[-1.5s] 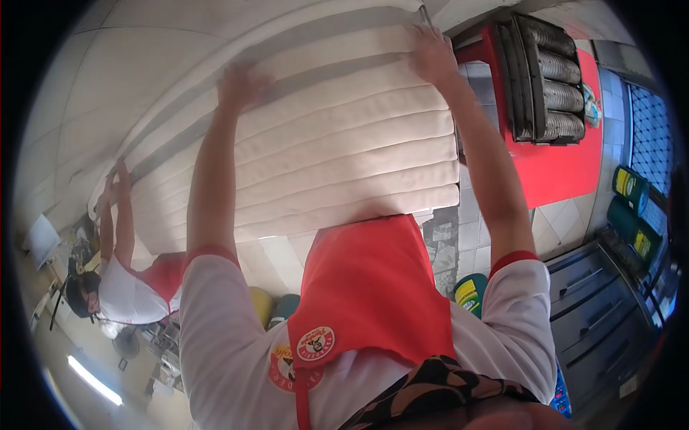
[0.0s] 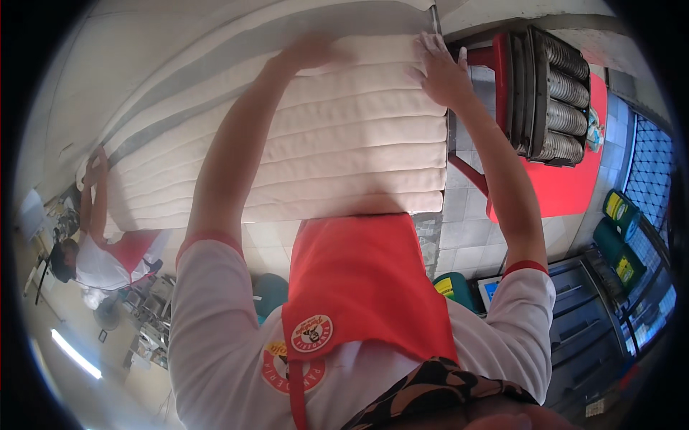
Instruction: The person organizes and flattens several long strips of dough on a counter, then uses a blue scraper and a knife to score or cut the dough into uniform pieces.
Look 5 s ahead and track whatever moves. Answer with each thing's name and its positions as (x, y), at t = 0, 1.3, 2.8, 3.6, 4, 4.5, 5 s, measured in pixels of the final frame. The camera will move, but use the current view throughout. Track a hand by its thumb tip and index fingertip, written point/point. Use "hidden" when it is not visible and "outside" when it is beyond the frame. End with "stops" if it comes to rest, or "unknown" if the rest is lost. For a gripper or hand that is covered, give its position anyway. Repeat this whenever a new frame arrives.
long pale dough strip: (231, 82) (171, 106) (159, 119) (195, 102) (197, 98) (197, 98) (160, 118)
left hand: (355, 60)/(338, 45) (236, 88)/(239, 71) (234, 82)/(227, 70) (262, 123)/(249, 102) (261, 126)/(246, 108) (261, 142)/(249, 120) (176, 114)/(165, 103)
right hand: (408, 69)/(420, 39) (317, 76)/(319, 41) (243, 96)/(242, 65) (287, 80)/(301, 47) (377, 66)/(400, 38) (403, 45)/(420, 23) (222, 100)/(225, 73)

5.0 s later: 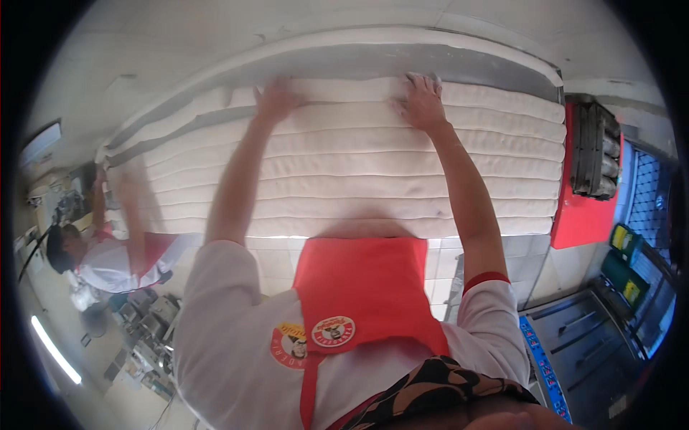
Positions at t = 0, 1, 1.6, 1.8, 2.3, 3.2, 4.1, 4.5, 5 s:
long pale dough strip: (301, 90) (259, 103) (265, 97) (260, 98) (257, 103) (312, 93) (292, 99) (256, 99) (226, 103)
left hand: (305, 97)/(290, 80) (305, 107)/(305, 81) (299, 103)/(295, 90) (286, 95)/(280, 88) (292, 89)/(295, 82) (379, 97)/(377, 77) (357, 175)/(356, 149) (219, 109)/(210, 91) (200, 99)/(196, 92)
right hand: (392, 100)/(403, 74) (364, 107)/(372, 78) (336, 117)/(345, 86) (326, 117)/(339, 84) (296, 124)/(306, 87) (389, 103)/(391, 76) (348, 111)/(366, 83) (333, 130)/(346, 102) (358, 168)/(378, 144)

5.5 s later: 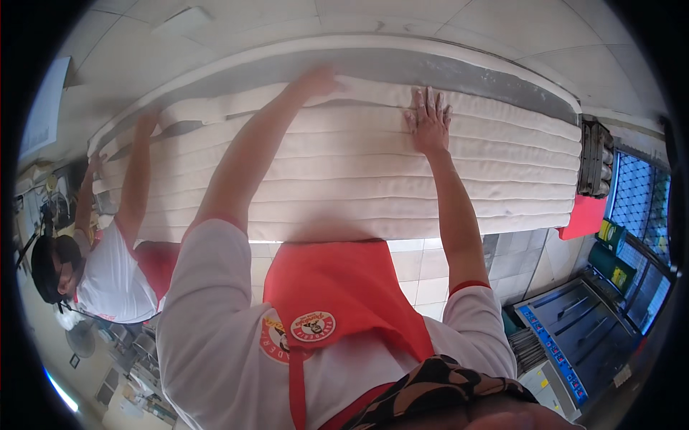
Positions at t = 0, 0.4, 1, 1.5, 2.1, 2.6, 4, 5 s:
long pale dough strip: (339, 88) (335, 94) (304, 95) (287, 93) (266, 103) (293, 95) (252, 93) (240, 100)
left hand: (350, 96)/(340, 78) (369, 98)/(352, 86) (297, 99)/(289, 88) (271, 101)/(273, 78) (253, 110)/(253, 93) (278, 119)/(274, 95) (221, 143)/(215, 129) (213, 114)/(219, 100)
right hand: (406, 112)/(418, 89) (376, 113)/(386, 88) (345, 114)/(367, 86) (316, 115)/(333, 86) (275, 129)/(279, 96) (288, 118)/(303, 85) (260, 103)/(272, 77) (268, 107)/(286, 79)

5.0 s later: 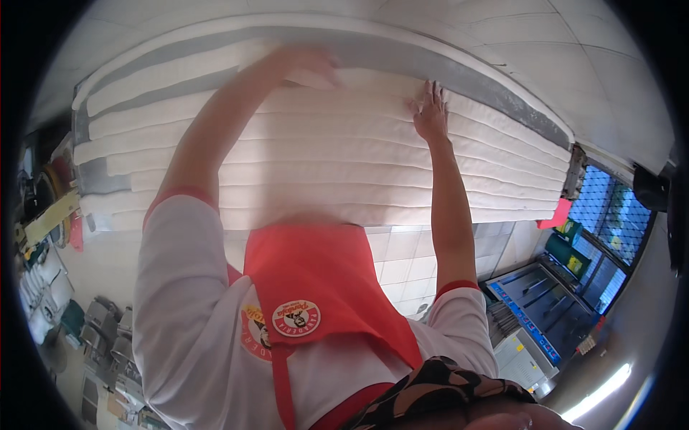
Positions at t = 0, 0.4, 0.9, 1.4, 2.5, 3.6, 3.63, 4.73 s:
long pale dough strip: (371, 82) (371, 81) (366, 77) (353, 78) (299, 73) (335, 76) (335, 75) (285, 75)
left hand: (336, 85)/(329, 70) (342, 78)/(338, 64) (335, 69)/(327, 59) (334, 84)/(338, 61) (193, 34)/(186, 24) (305, 81)/(303, 59) (308, 81)/(307, 59) (261, 86)/(256, 61)
right hand: (407, 102)/(428, 82) (399, 101)/(418, 81) (383, 97)/(397, 77) (361, 95)/(378, 71) (343, 115)/(358, 88) (349, 90)/(366, 65) (340, 89)/(355, 63) (317, 87)/(341, 63)

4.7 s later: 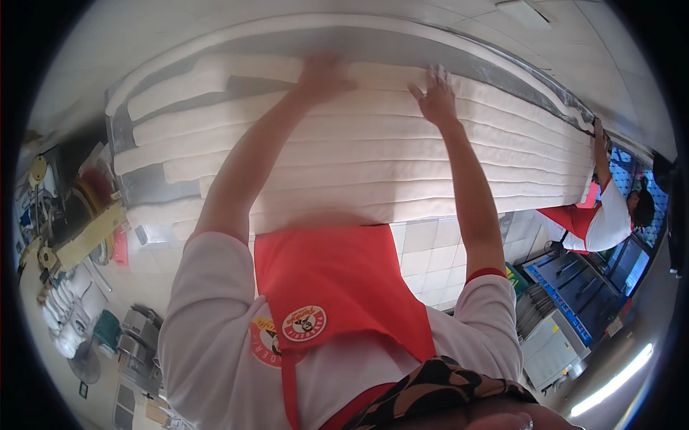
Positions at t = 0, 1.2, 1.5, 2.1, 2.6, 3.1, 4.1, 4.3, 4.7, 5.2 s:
long pale dough strip: (382, 76) (362, 77) (375, 79) (402, 79) (377, 73) (348, 70) (333, 62) (343, 56) (328, 49) (324, 42)
left hand: (354, 85)/(344, 59) (301, 78)/(297, 64) (365, 104)/(368, 76) (357, 117)/(357, 91) (316, 173)/(306, 147) (226, 98)/(218, 84) (257, 68)/(254, 54) (278, 66)/(273, 50) (236, 74)/(247, 57) (235, 60)/(241, 43)
right hand: (407, 89)/(426, 67) (359, 87)/(365, 61) (404, 88)/(420, 63) (405, 90)/(427, 69) (473, 86)/(483, 74) (288, 84)/(295, 56) (330, 80)/(355, 55) (321, 73)/(348, 45) (290, 76)/(316, 39) (282, 76)/(309, 37)

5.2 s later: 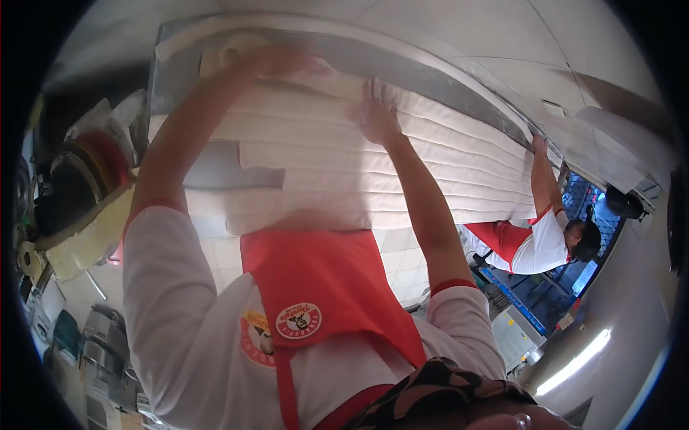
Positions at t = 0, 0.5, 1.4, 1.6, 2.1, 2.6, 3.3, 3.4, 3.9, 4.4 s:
long pale dough strip: (393, 98) (428, 95) (441, 100) (461, 111) (479, 120) (464, 107) (458, 95) (459, 99) (443, 86) (433, 79)
left hand: (316, 83)/(315, 64) (326, 75)/(329, 54) (364, 68)/(363, 52) (413, 101)/(413, 76) (385, 58)/(378, 49) (343, 17)/(324, 7) (338, 40)/(325, 13) (340, 44)/(326, 16) (288, 49)/(302, 29) (290, 44)/(288, 24)
right hand: (347, 109)/(372, 81) (369, 104)/(390, 73) (372, 102)/(383, 71) (435, 120)/(449, 101) (470, 128)/(483, 114) (461, 154)/(479, 142) (409, 99)/(428, 80) (409, 91)/(426, 72) (374, 67)/(390, 41) (358, 65)/(373, 40)

